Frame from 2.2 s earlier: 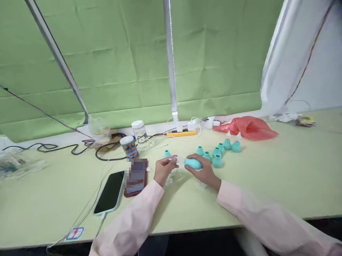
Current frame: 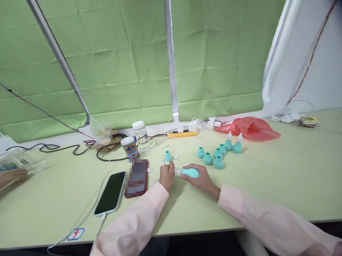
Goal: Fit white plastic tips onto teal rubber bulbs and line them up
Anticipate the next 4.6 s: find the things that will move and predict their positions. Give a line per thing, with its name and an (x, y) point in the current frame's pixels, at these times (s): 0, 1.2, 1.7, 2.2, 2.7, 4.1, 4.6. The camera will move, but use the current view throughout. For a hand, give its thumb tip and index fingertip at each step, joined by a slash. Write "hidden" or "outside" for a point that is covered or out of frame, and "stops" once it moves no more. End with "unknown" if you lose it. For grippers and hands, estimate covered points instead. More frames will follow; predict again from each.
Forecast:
teal rubber bulb: (191, 173) (193, 163) (192, 166) stops
white plastic tip: (177, 171) (190, 152) (192, 155) stops
clear plastic collar: hidden hidden hidden hidden (200, 182) (186, 169) (185, 170)
left hand: (173, 161)/(174, 175) (180, 172)/(182, 166) (180, 175)/(181, 173) (180, 173)/(182, 172) (181, 176)/(179, 173) (184, 168)/(185, 173) (185, 169)/(181, 162)
right hand: (183, 176)/(183, 170) (193, 161)/(194, 155) (194, 163)/(195, 156) (193, 169)/(189, 165) (202, 190)/(192, 176) (186, 174)/(183, 164) (185, 175)/(181, 163)

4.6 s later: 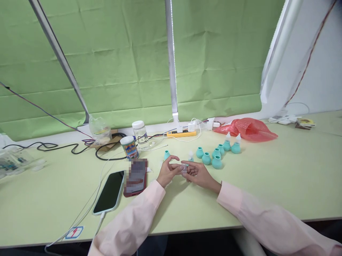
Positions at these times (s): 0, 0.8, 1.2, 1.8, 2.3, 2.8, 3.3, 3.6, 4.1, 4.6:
teal rubber bulb: (206, 159) (206, 159) (206, 159) (203, 152) (194, 168) (193, 168) (191, 171) (191, 172) (193, 165) (195, 166)
clear plastic collar: (184, 169) (182, 170) (182, 168) (178, 164) (180, 165) (183, 166) (184, 169) (183, 170) (183, 162) (189, 160)
left hand: (184, 168)/(180, 162) (182, 167)/(179, 161) (183, 167)/(182, 161) (179, 164)/(176, 162) (177, 161)/(179, 164) (180, 165)/(183, 165) (182, 167)/(183, 171) (182, 169)/(184, 173) (175, 160)/(181, 158) (169, 166)/(173, 165)
right hand: (183, 174)/(180, 163) (203, 152)/(202, 151) (206, 158)/(207, 156) (200, 154)/(204, 147) (191, 170)/(191, 165) (193, 170)/(190, 165) (192, 173)/(189, 170) (189, 178)/(189, 175) (187, 166)/(188, 167) (192, 164)/(190, 164)

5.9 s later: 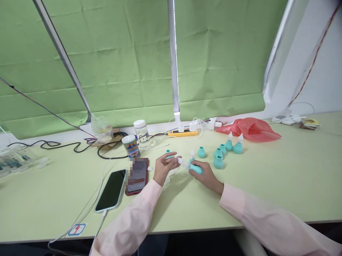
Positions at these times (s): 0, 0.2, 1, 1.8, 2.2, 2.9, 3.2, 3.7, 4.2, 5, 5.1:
teal rubber bulb: (196, 169) (196, 169) (195, 171) (197, 182) (207, 141) (206, 148) stops
clear plastic collar: (187, 166) (187, 165) (186, 167) (189, 173) (207, 135) (206, 141) stops
white plastic tip: (180, 161) (181, 162) (181, 164) (185, 168) (206, 130) (206, 138) stops
clear plastic collar: hidden hidden hidden hidden (200, 173) (200, 173) (200, 173) (200, 173) (200, 173) (191, 175) (190, 175)
left hand: (178, 160)/(178, 155) (180, 163)/(181, 158) (178, 163)/(180, 161) (183, 167)/(188, 165) (181, 166)/(184, 163) (172, 171)/(178, 165) (172, 171)/(175, 170) (173, 171)/(178, 166) (172, 169)/(177, 165) (187, 175)/(187, 172) (188, 174)/(186, 171)
right hand: (190, 170)/(190, 170) (189, 170)/(191, 172) (187, 171)/(190, 176) (190, 176)/(188, 178) (205, 136)/(205, 136) (205, 143)/(207, 137) (212, 142)/(213, 141) (213, 161)/(215, 157) (211, 160)/(213, 152) (194, 179)/(187, 176) (192, 178)/(187, 176)

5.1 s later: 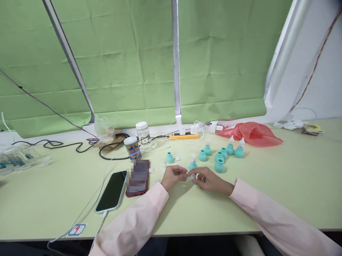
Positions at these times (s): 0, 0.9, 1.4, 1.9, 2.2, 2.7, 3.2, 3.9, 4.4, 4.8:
teal rubber bulb: (220, 167) (220, 167) (220, 167) (220, 167) (220, 167) (220, 167) (220, 167) (219, 165) (207, 183) (205, 173)
clear plastic collar: (192, 177) (191, 176) (190, 176) (189, 177) (188, 176) (188, 177) (186, 172) (182, 169) (185, 169) (190, 172)
left hand: (189, 177)/(188, 173) (186, 174)/(185, 172) (187, 173)/(187, 173) (188, 174)/(189, 173) (187, 173)/(189, 175) (187, 173)/(188, 173) (185, 171)/(186, 169) (185, 172)/(183, 166) (187, 173)/(186, 168) (189, 174)/(189, 172)
right hand: (194, 180)/(188, 178) (193, 179)/(189, 174) (193, 179)/(190, 175) (193, 180)/(190, 179) (193, 180)/(190, 179) (193, 180)/(191, 180) (207, 164)/(208, 160) (217, 166)/(221, 164) (212, 186)/(208, 178) (202, 180)/(201, 173)

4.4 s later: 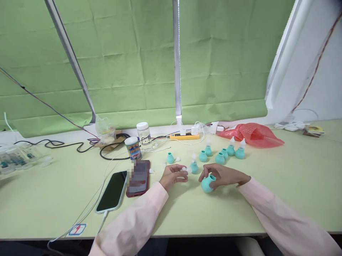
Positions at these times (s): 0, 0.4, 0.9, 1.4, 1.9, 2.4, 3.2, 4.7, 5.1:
teal rubber bulb: (208, 183) (206, 174) (203, 179) (203, 180) (202, 181) (203, 182) (204, 186) (204, 180) (203, 177)
clear plastic collar: (185, 170) (191, 173) (192, 176) (192, 178) (193, 181) (192, 178) (194, 184) (194, 176) (193, 176)
white plastic tip: hidden hidden (178, 166) (178, 166) (178, 166) hidden hidden (177, 169) (187, 173)
left hand: (188, 174)/(187, 169) (189, 175)/(190, 172) (191, 177)/(191, 175) (193, 182)/(192, 178) (196, 185)/(195, 180) (190, 179)/(192, 167) (175, 173)/(179, 168) (179, 171)/(180, 164) (187, 177)/(186, 172)
right hand: (213, 187)/(209, 179) (202, 181)/(202, 173) (201, 181)/(201, 177) (201, 183)/(198, 177) (201, 189)/(196, 182) (196, 179)/(194, 179) (195, 178)/(193, 181) (196, 180)/(195, 179) (194, 181)/(192, 175)

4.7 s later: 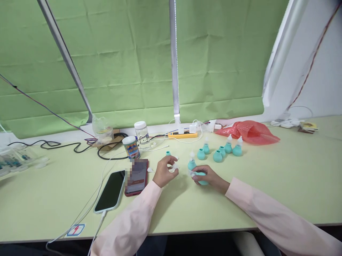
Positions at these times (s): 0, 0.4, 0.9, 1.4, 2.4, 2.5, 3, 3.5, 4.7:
teal rubber bulb: (201, 178) (200, 175) (201, 177) (201, 180) (213, 164) (215, 161) (210, 159) (206, 162) (207, 162)
clear plastic collar: (191, 174) (190, 174) (191, 175) (191, 177) (204, 164) (207, 157) (208, 152) (206, 155) (207, 155)
white plastic tip: (174, 168) (185, 171) (186, 174) (186, 175) (199, 163) (203, 153) (207, 147) (206, 151) (207, 150)
left hand: (177, 169)/(178, 162) (185, 175)/(184, 171) (186, 177)/(187, 173) (186, 178)/(187, 176) (178, 165)/(179, 165) (177, 168)/(177, 166) (172, 172)/(176, 166) (173, 172)/(176, 167) (183, 177)/(183, 176)
right hand: (193, 178)/(192, 177) (192, 179)/(189, 173) (193, 180)/(190, 174) (193, 182)/(189, 173) (207, 170)/(202, 165) (208, 160)/(204, 159) (207, 154)/(207, 149) (204, 159)/(207, 150) (211, 193)/(204, 188)

